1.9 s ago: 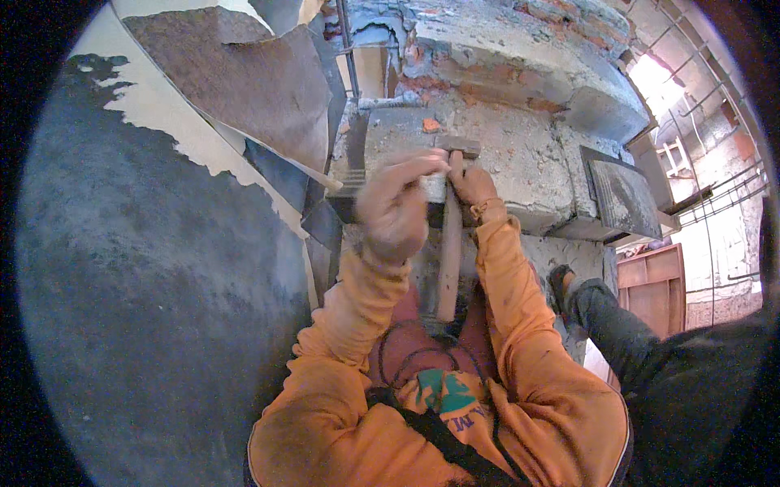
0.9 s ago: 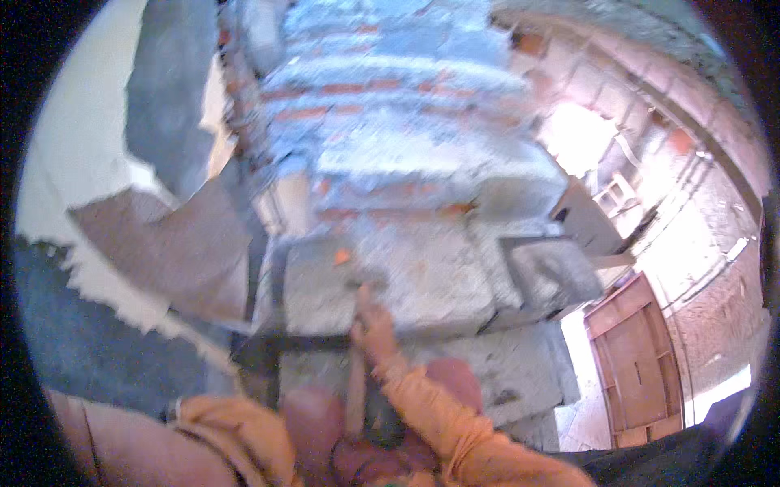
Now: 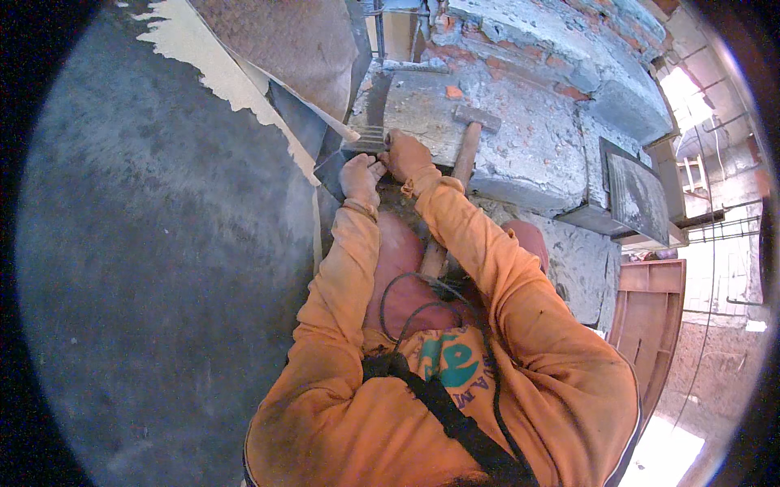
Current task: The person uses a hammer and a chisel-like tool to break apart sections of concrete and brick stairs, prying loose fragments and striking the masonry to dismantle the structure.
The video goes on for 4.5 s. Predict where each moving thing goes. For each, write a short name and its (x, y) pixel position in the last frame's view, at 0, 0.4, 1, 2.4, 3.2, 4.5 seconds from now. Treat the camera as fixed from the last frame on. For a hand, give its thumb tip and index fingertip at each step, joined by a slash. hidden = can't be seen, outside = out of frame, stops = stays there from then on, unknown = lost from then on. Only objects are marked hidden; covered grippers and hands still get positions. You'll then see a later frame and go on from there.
metal chisel: hidden (374, 151) (361, 148) (396, 162) hidden hidden
left hand: (362, 155)/(367, 152) (359, 143)/(372, 147) (356, 144)/(366, 150) (396, 160)/(406, 162) (417, 197)/(415, 193) (425, 84)/(425, 70)
right hand: (383, 154)/(393, 144) (384, 149)/(392, 141) (369, 147)/(377, 156) (391, 157)/(398, 152) (602, 186)/(590, 186) (430, 170)/(457, 166)

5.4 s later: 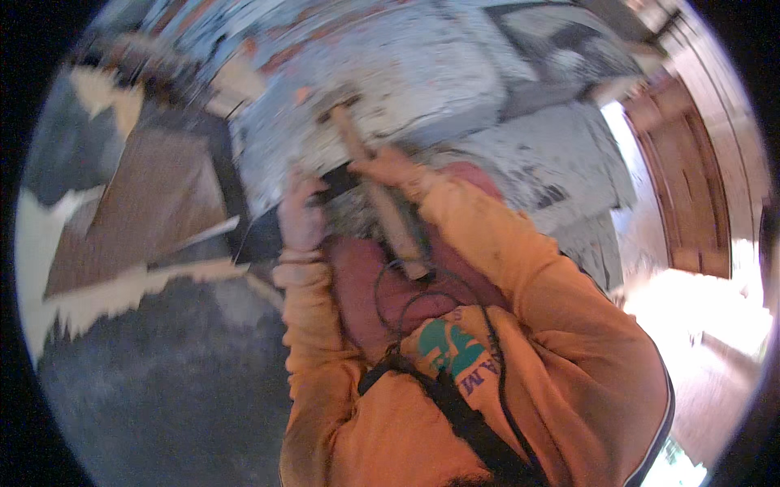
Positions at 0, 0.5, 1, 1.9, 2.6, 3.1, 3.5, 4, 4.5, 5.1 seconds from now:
hammer with wooden handle: (372, 177) (376, 196) (385, 177) (367, 183) (312, 165) (332, 169) (328, 166) (328, 152) (329, 161) (331, 156)
metal chisel: hidden hidden (330, 192) (303, 128) (289, 104) (288, 108) (285, 105) (274, 109) (266, 114) (276, 115)
left hand: (316, 202)/(322, 188) (319, 211)/(320, 199) (344, 200)/(334, 190) (306, 132)/(310, 119) (293, 100)/(294, 94) (297, 101)/(297, 95) (298, 99)/(294, 90) (289, 111)/(279, 95) (288, 114)/(261, 99) (291, 110)/(261, 101)
right hand: (352, 170)/(365, 160) (348, 181)/(357, 162) (349, 171)/(364, 165) (366, 143)/(368, 151) (331, 139)/(339, 136) (328, 134)/(334, 138) (324, 129)/(331, 133) (328, 128)/(334, 133) (312, 128)/(321, 136) (331, 130)/(338, 135)

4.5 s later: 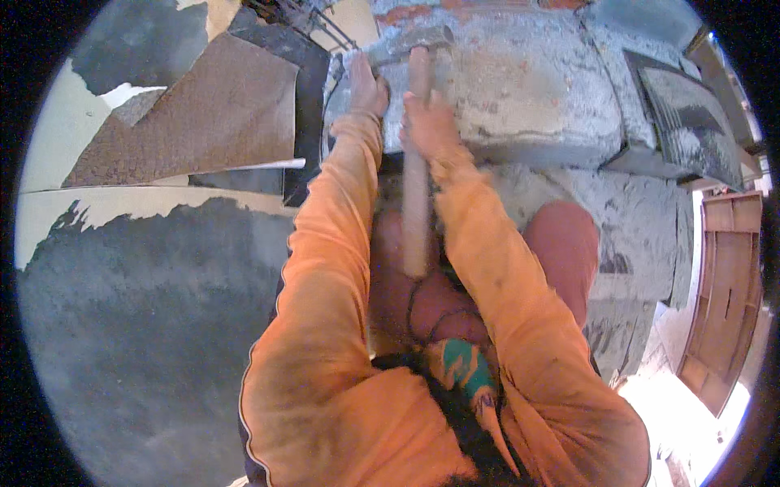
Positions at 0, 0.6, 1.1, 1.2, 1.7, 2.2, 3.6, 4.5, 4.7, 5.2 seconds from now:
hammer with wooden handle: (417, 140) (436, 137) (419, 156) (432, 158) (435, 146) (421, 165) (420, 163) (486, 176) (480, 183) (461, 180)
metal chisel: (362, 66) (371, 70) (364, 74) (364, 78) (370, 69) (369, 76) (368, 77) (392, 93) (381, 76) (386, 78)
left hand: (385, 74)/(362, 49) (389, 71)/(360, 51) (379, 72)/(348, 51) (377, 82)/(348, 61) (382, 72)/(349, 50) (389, 79)/(356, 56) (385, 80)/(353, 58) (405, 90)/(410, 78) (388, 79)/(394, 71) (391, 81)/(399, 73)
right hand: (407, 97)/(414, 108) (428, 107)/(433, 115) (414, 114)/(419, 124) (428, 124)/(430, 134) (433, 118)/(433, 126) (414, 116)/(419, 128) (407, 121)/(412, 131) (473, 149)/(481, 157) (469, 152)/(476, 158) (448, 163)/(455, 166)

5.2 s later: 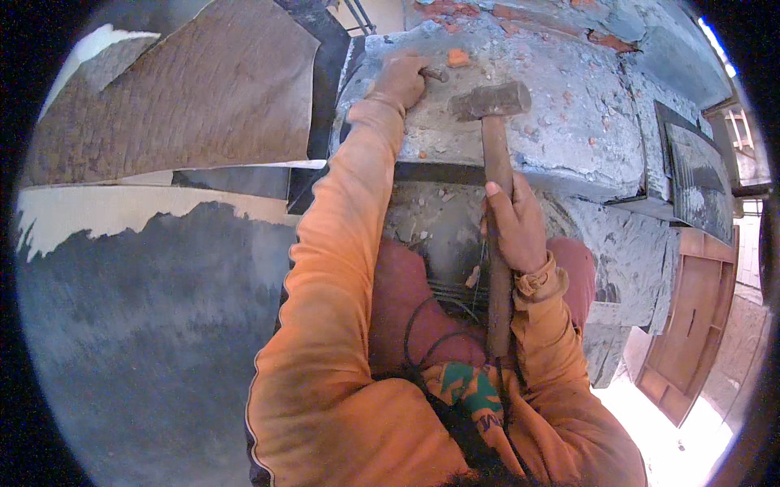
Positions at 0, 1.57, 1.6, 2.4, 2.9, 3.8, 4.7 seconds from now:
hammer with wooden handle: (500, 207) (468, 128) (457, 129) (462, 123) (458, 134) (487, 130) (475, 119)
metal chisel: (414, 72) (412, 32) (409, 33) (410, 31) (393, 39) (399, 37) (406, 33)
left hand: (420, 77)/(429, 70) (428, 25)/(427, 22) (431, 26)/(430, 23) (425, 29)/(423, 19) (412, 32)/(408, 19) (408, 52)/(391, 21) (409, 51)/(398, 22)
right hand: (491, 187)/(492, 189) (479, 75)/(472, 90) (471, 73)/(465, 88) (476, 66)/(473, 77) (462, 70)/(460, 89) (505, 87)/(491, 96) (486, 67)/(477, 77)

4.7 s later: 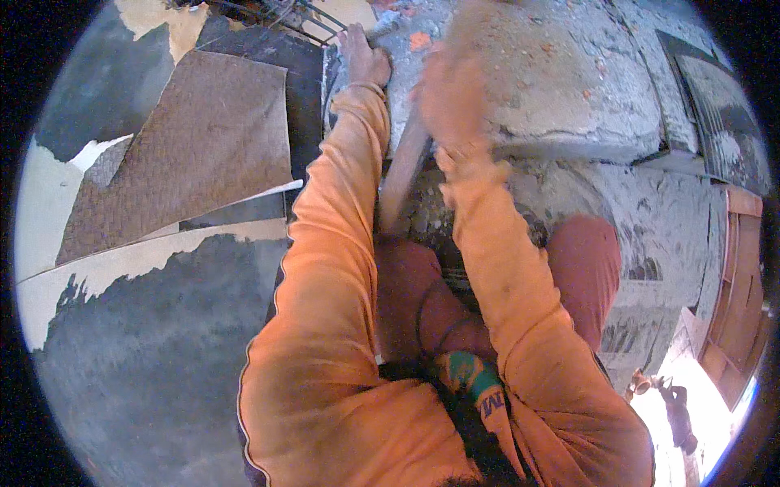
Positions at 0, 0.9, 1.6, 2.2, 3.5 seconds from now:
hammer with wooden handle: (436, 103) (455, 108) (431, 128) (421, 123) (429, 131)
left hand: (378, 50)/(358, 26) (374, 42)/(363, 27) (361, 38)/(354, 23) (375, 41)/(366, 26) (368, 53)/(359, 40)
right hand: (425, 48)/(428, 59) (451, 51)/(447, 66) (414, 56)/(414, 71) (413, 69)/(424, 79) (421, 82)/(424, 95)

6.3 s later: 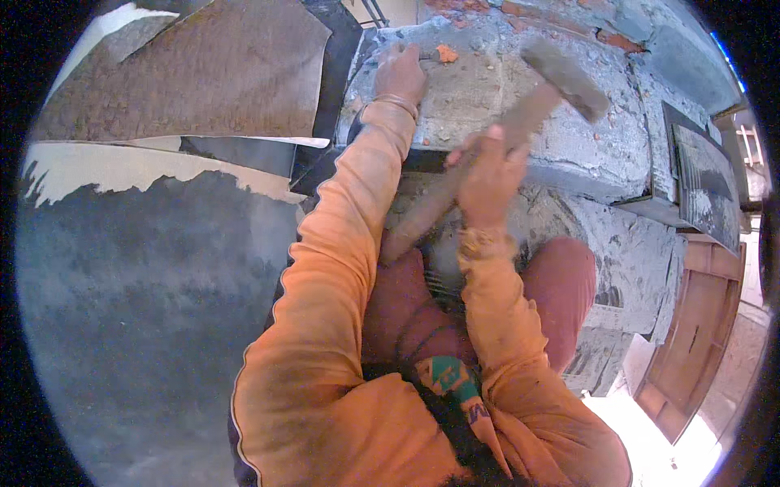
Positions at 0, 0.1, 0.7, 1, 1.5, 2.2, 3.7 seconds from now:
hammer with wooden handle: (494, 152) (477, 147) (470, 166) (445, 154) (448, 177) (449, 179) (481, 168)
metal chisel: (405, 57) (405, 57) (393, 56) (396, 53) (395, 62) (399, 64) (344, 97)
left hand: (418, 71)/(408, 59) (418, 63)/(414, 53) (404, 67)/(404, 54) (410, 65)/(405, 55) (403, 71)/(407, 58) (403, 70)/(410, 57) (361, 91)/(368, 80)
right hand: (479, 128)/(470, 138) (466, 124)/(463, 131) (475, 128)/(470, 139) (451, 111)/(451, 123) (446, 133)/(444, 143) (451, 135)/(446, 145) (485, 130)/(478, 140)

